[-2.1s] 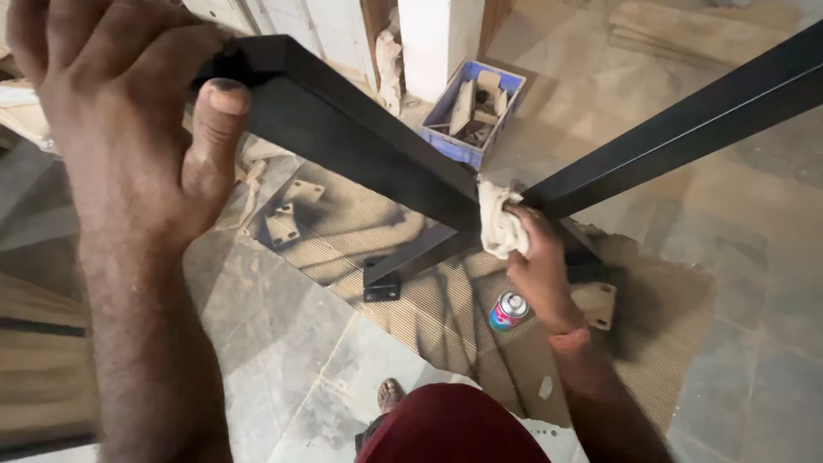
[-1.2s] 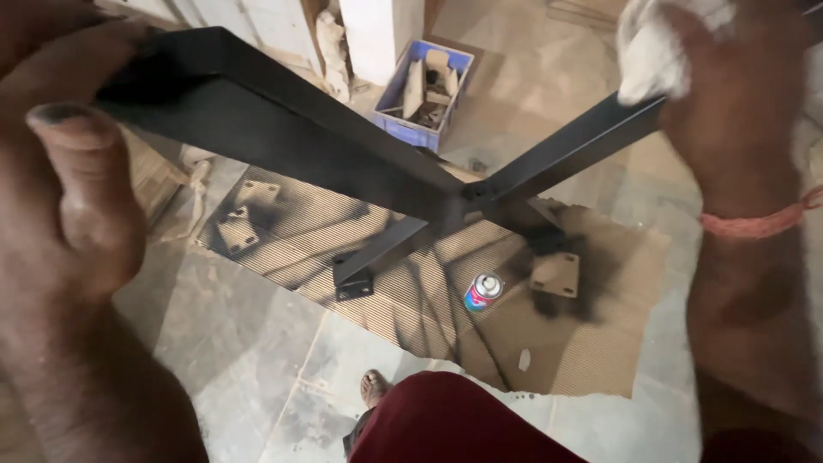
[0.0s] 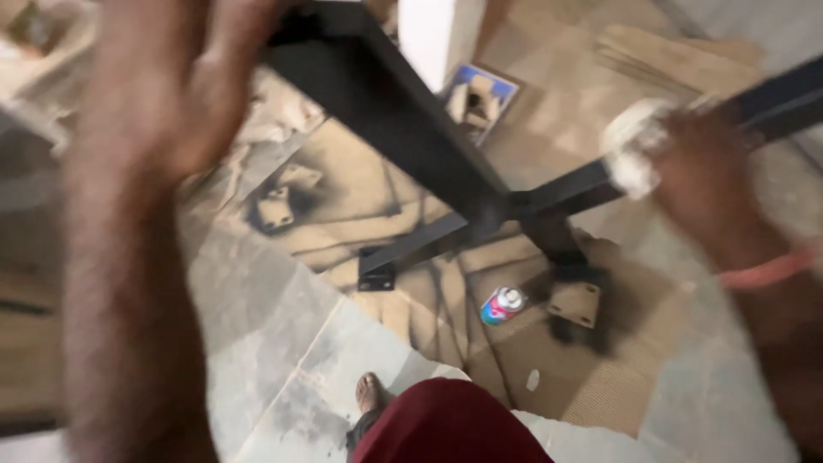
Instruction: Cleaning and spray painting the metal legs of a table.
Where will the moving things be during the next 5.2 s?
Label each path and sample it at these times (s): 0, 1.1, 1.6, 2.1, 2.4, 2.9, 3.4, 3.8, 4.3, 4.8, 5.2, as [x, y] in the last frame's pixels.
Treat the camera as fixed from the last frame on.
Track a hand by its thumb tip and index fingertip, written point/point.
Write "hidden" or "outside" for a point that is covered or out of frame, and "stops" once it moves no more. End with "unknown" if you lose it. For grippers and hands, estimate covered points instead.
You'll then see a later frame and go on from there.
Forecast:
white cloth rag: [635, 145] hidden hidden [623, 236] [545, 321] [515, 352] [396, 308] [348, 281] [432, 216] [372, 252] [367, 255]

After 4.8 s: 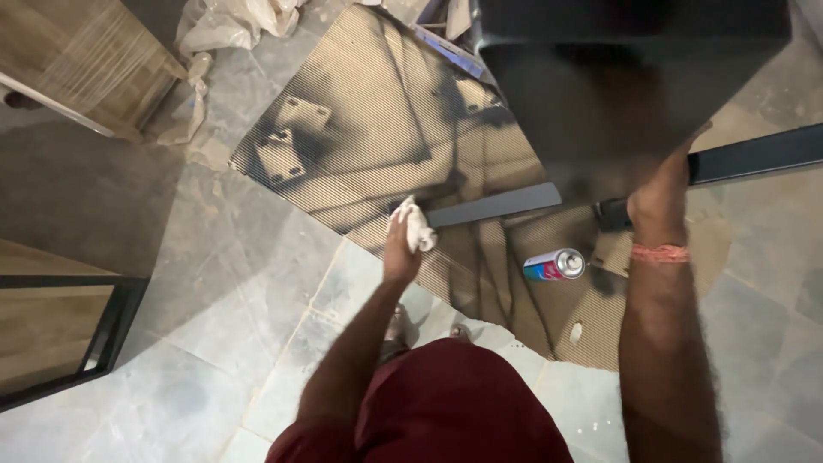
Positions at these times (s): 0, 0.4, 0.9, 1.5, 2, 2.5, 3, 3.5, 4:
white cloth rag: [414, 225] [398, 222] [539, 201] [410, 230] [503, 200] [382, 318] [351, 327] [669, 346] [812, 278]
left hand: [418, 245]/[412, 207] [403, 248]/[391, 219] [527, 249]/[541, 202] [420, 243]/[410, 218] [510, 232]/[517, 191] [374, 316]/[370, 305] [353, 329]/[353, 322] [661, 372]/[671, 320] [771, 294]/[757, 227]
right hand: [686, 134]/[677, 103] [709, 124]/[671, 100] [717, 128]/[669, 97] [712, 127]/[680, 103] [723, 123]/[690, 94] [713, 125]/[679, 97] [795, 195]/[742, 121] [676, 380]/[674, 315] [813, 279]/outside

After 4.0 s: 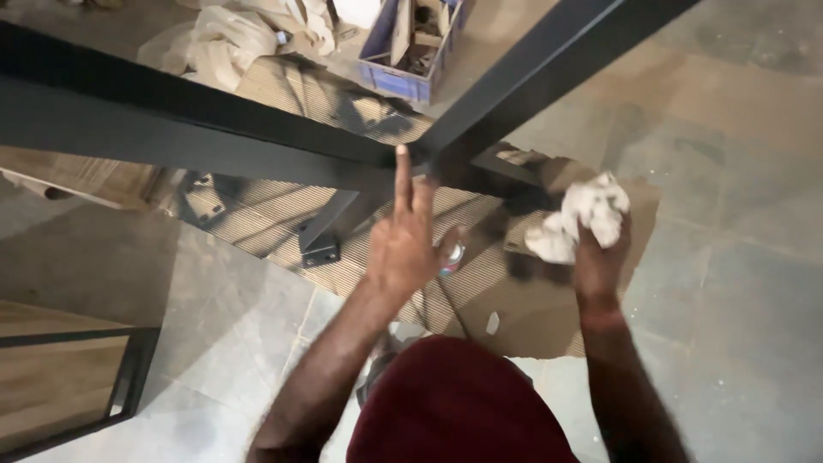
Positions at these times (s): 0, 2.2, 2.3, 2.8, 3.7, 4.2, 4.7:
white cloth rag: [581, 216] hidden outside [524, 227] [518, 312] [425, 341] [342, 398]
left hand: [458, 233]/[424, 169] [450, 220]/[427, 195] [447, 221]/[424, 191] [455, 229]/[443, 193] [463, 308]/[439, 264] [421, 344]/[413, 298] [327, 382]/[329, 364]
right hand: [579, 216]/[607, 196] outside outside [537, 244]/[539, 207] [520, 321]/[527, 292] [434, 378]/[429, 317] unknown

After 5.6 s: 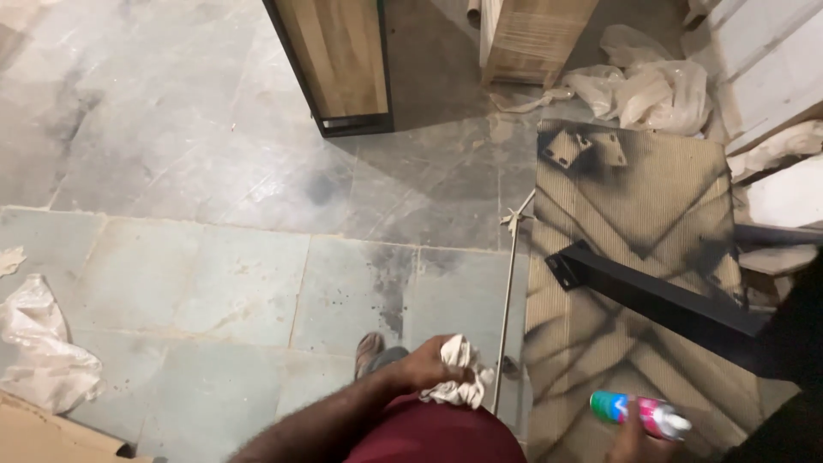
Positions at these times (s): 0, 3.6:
white cloth rag: [459, 374] [208, 203]
spray paint can: [639, 414] [370, 126]
left hand: [470, 382]/[473, 367] [171, 185]/[203, 189]
right hand: [639, 400]/[666, 416] [402, 115]/[375, 112]

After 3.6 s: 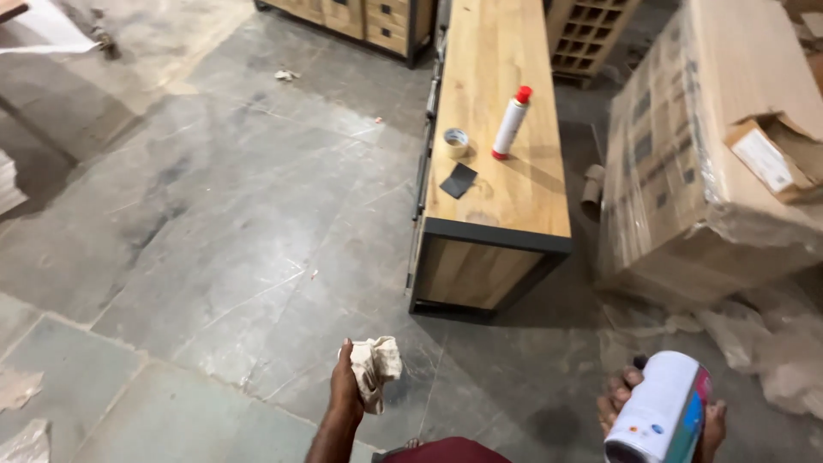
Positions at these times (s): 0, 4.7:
white cloth rag: [374, 368] [496, 226]
spray paint can: [658, 412] [539, 399]
left hand: [344, 342]/[367, 344] [498, 239]/[502, 230]
right hand: [702, 410]/[638, 368] [552, 421]/[552, 426]

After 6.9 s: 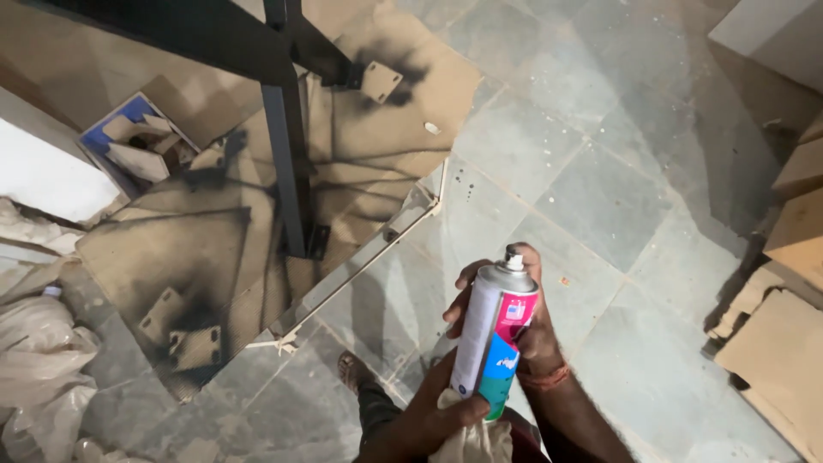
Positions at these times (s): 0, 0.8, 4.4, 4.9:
white cloth rag: [473, 439] [458, 428] hidden hidden
spray paint can: [492, 337] [534, 333] [472, 155] [484, 49]
left hand: [479, 407]/[486, 354] [458, 439]/[466, 403] unknown
right hand: [525, 351]/[515, 247] [589, 285]/[543, 244] [485, 101]/[473, 85] [492, 11]/[478, 6]

